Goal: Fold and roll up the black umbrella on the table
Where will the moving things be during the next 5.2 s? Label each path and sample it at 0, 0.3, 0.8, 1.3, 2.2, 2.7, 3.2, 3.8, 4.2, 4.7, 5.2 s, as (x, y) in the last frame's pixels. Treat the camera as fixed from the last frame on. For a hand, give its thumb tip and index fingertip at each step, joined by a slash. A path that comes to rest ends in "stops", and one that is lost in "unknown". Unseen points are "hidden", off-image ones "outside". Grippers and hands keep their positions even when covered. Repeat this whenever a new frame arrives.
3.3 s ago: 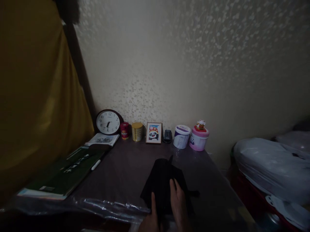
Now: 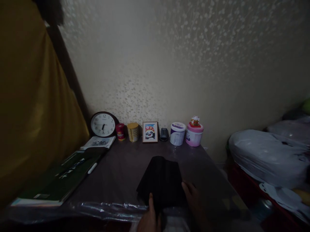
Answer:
black folding umbrella: (160, 182) (160, 182) (159, 182) (158, 181) (158, 177) (155, 178) (155, 180) (156, 181) (157, 182) (157, 182) (154, 181)
left hand: (157, 213)/(149, 194) (156, 210)/(149, 193) (157, 213)/(149, 194) (155, 213)/(148, 194) (154, 214)/(152, 194) (152, 212)/(149, 192) stops
right hand: (183, 184)/(181, 183) (181, 183)/(181, 180) (170, 182)/(173, 177) (149, 178)/(150, 168) (140, 188)/(139, 181) (155, 171)/(150, 168) (148, 163)/(146, 158) (176, 176)/(174, 173) (180, 179)/(179, 178) (176, 182)/(177, 178) (161, 174)/(162, 165)

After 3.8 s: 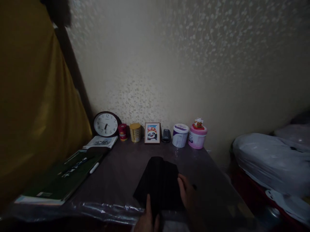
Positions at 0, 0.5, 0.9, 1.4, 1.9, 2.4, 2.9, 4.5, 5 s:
right hand: (179, 179)/(177, 176) (182, 182)/(181, 181) (179, 185)/(180, 181) (164, 177)/(164, 167) (145, 182)/(146, 170) (142, 184)/(143, 172) (152, 179)/(147, 178) unknown

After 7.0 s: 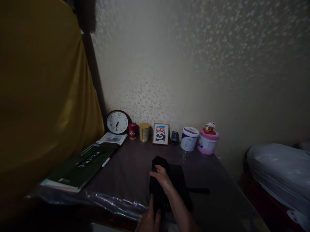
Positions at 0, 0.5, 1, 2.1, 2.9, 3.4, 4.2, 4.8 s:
black folding umbrella: (167, 184) (167, 185) (164, 182) (165, 182) (164, 183) (164, 184) (164, 183) (162, 180)
left hand: (159, 211)/(152, 194) (160, 217)/(153, 190) (157, 217)/(155, 192) (157, 216)/(152, 196) (159, 213)/(152, 192) (158, 212)/(152, 193) stops
right hand: (151, 172)/(153, 165) (149, 174)/(153, 167) (162, 180)/(158, 179) (160, 187)/(154, 190) (178, 188)/(180, 183) (158, 177)/(159, 168) (148, 183)/(150, 171) (156, 180)/(151, 180)

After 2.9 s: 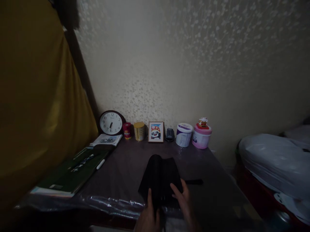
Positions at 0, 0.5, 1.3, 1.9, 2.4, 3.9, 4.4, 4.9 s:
right hand: (173, 183)/(176, 178) (153, 175)/(155, 166) (144, 180)/(146, 169) (151, 177)/(147, 178) (153, 158)/(150, 156) (179, 177)/(178, 176) (176, 177)/(176, 176) (153, 172)/(154, 164)

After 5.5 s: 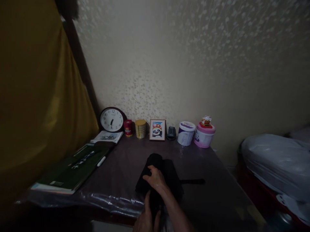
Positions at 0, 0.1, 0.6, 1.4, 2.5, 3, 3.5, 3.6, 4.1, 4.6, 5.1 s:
black folding umbrella: (159, 179) (160, 179) (157, 177) (154, 180) hidden hidden hidden (167, 183) (165, 182) stops
right hand: (145, 177)/(147, 167) (144, 178)/(146, 168) (142, 182)/(138, 182) (152, 156)/(150, 152) unknown

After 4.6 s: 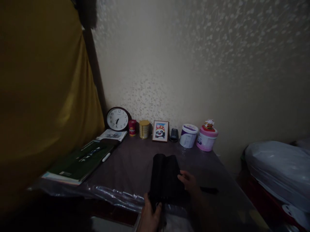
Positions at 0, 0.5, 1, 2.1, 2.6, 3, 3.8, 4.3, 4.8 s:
left hand: (159, 201)/(150, 189) (158, 202)/(151, 186) (158, 204)/(151, 183) (157, 205)/(152, 184) (159, 205)/(158, 199) (157, 203)/(150, 187) stops
right hand: (178, 175)/(177, 173) (153, 165)/(154, 161) (146, 170)/(148, 164) (158, 158)/(156, 155) (142, 186)/(137, 196) (182, 173)/(180, 172) (179, 180)/(179, 178) (164, 169)/(164, 165) (149, 171)/(152, 164)

